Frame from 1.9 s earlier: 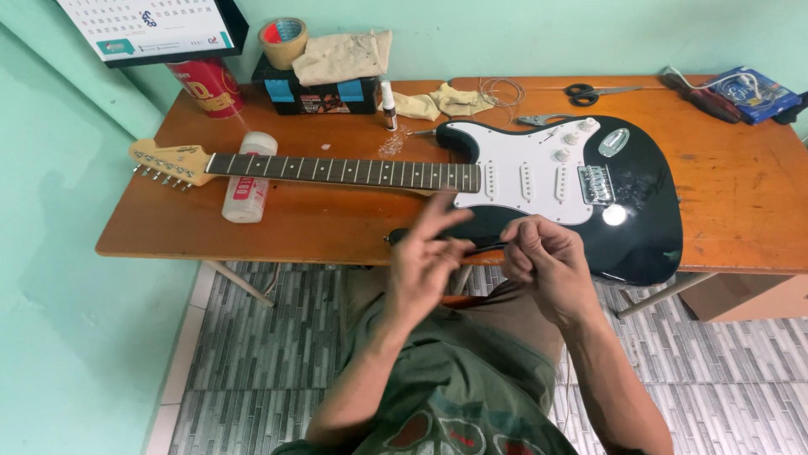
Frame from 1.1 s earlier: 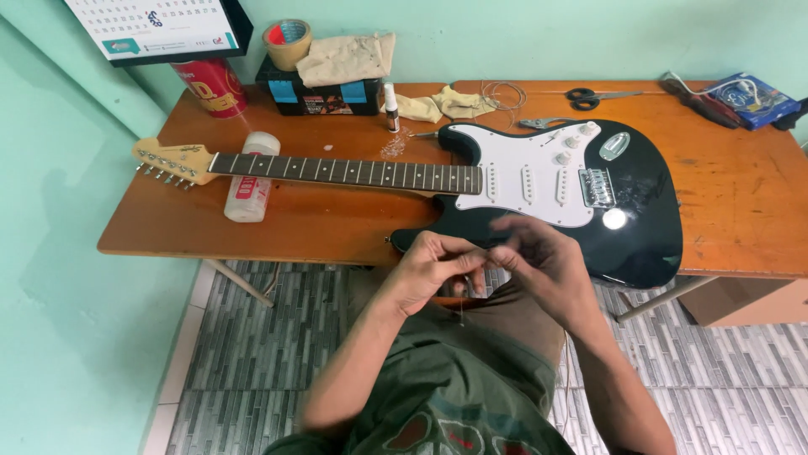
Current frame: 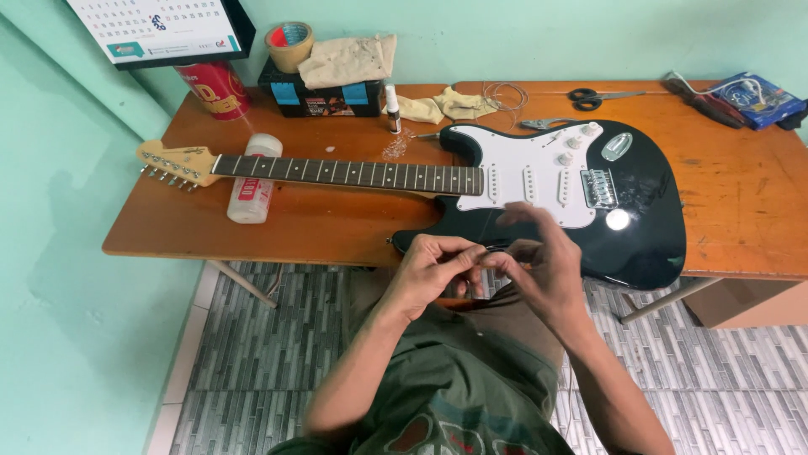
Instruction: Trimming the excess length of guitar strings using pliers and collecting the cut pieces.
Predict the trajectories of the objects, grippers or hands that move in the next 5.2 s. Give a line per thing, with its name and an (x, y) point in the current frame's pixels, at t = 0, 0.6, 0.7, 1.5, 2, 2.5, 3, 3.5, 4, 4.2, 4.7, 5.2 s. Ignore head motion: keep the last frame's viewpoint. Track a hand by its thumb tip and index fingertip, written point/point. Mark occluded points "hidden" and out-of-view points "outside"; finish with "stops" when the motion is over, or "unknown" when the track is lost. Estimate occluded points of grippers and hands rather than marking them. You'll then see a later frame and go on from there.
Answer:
thin metal guitar string: (487, 248) (478, 251) (477, 251) (485, 253) (475, 243) (478, 247) (469, 238) (474, 247) (478, 245) (480, 250) (483, 258) (475, 262)
left hand: (480, 252)/(489, 258) (469, 248)/(475, 260) (469, 249)/(475, 262) (484, 258)/(488, 260) (468, 244)/(473, 256) (473, 248)/(475, 251) (464, 246)/(465, 256) (463, 245)/(463, 247) (462, 242)/(463, 247) (464, 248)/(466, 250) (472, 266)/(483, 262) (469, 270)/(478, 273)
right hand: (492, 249)/(505, 212) (504, 255)/(475, 225) (498, 246)/(475, 228) (494, 240)/(477, 245) (491, 244)/(476, 239) (487, 236)/(473, 242) (483, 248)/(484, 215) (501, 253)/(474, 245) (490, 258)/(490, 251) (496, 255)/(490, 251) (497, 255)/(486, 255) (490, 252)/(483, 267)

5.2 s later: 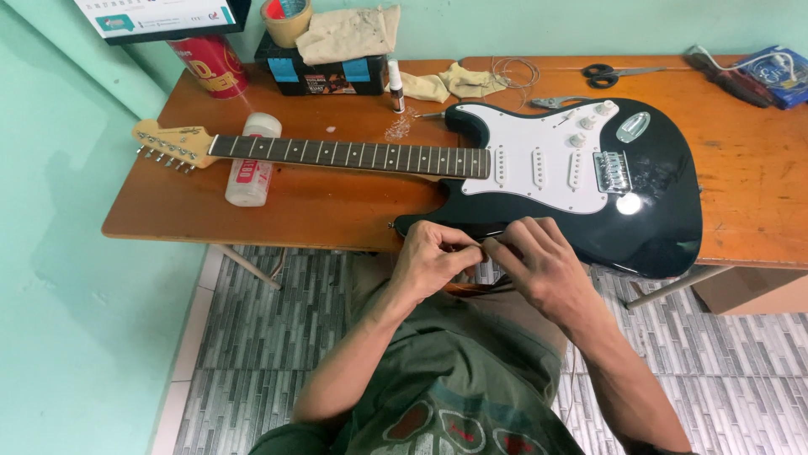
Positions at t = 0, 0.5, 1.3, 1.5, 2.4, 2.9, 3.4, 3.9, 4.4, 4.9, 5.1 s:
thin metal guitar string: (482, 245) (489, 251) (483, 247) (483, 246) (493, 255) stops
left hand: (475, 253)/(484, 257) (484, 255)/(491, 261) (480, 259)/(488, 262) (480, 258)/(488, 261) (481, 263)/(494, 267) (482, 266)/(493, 267) (483, 264)/(498, 270) (480, 268)/(491, 269) (483, 259)/(491, 276) (481, 258)/(483, 269) (479, 260)/(485, 268)
right hand: (498, 235)/(490, 251) (507, 230)/(495, 244) (494, 244)/(494, 254) (499, 241)/(490, 251) (522, 242)/(501, 250) (513, 238)/(500, 253) (525, 248)/(498, 258) (512, 252)/(494, 261) (523, 245)/(498, 250) (517, 260)/(495, 256) (516, 268)/(493, 259)

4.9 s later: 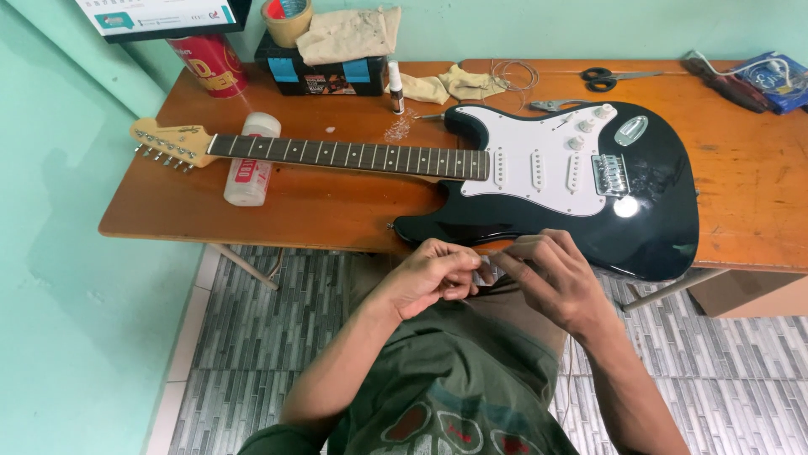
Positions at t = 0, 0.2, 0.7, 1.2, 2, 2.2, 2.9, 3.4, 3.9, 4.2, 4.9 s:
left hand: (480, 259)/(481, 271) (477, 261)/(484, 269) (479, 265)/(482, 275) (476, 267)/(481, 283) (477, 268)/(472, 277) (475, 271)/(464, 280) (470, 256)/(488, 264) (477, 256)/(488, 262) (478, 261)/(483, 268) (473, 248)/(485, 255) (482, 255)/(496, 263)
right hand: (515, 261)/(494, 257) (515, 269)/(491, 261) (504, 270)/(488, 264) (511, 258)/(498, 261) (501, 277)/(491, 271) (499, 278)/(490, 272) (511, 252)/(500, 246) (524, 253)/(496, 256) (521, 250)/(499, 250) (525, 257)/(542, 231) (514, 255)/(509, 250)

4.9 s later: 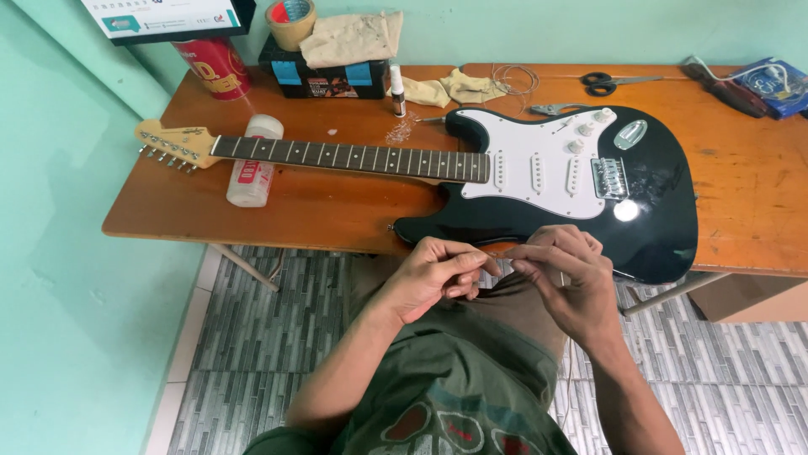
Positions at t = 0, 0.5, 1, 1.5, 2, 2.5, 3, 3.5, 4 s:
thin metal guitar string: (499, 258) (493, 242) (487, 238) (488, 248) (496, 253) (500, 258) (491, 256) (498, 257) (498, 269)
left hand: (481, 257)/(495, 265) (472, 236)/(496, 263) (484, 244)/(486, 253) (481, 247)/(482, 253) (489, 253)/(494, 256) (490, 263)/(494, 261) (481, 257)/(484, 258) (485, 263)/(494, 268) (485, 279)/(500, 283)
right hand: (513, 257)/(508, 252) (538, 240)/(521, 241) (496, 252)/(498, 234) (494, 267)/(486, 263) (502, 255)/(500, 250) (513, 257)/(508, 258) (508, 258)/(502, 254) (510, 255)/(504, 257) (533, 268)/(511, 261)

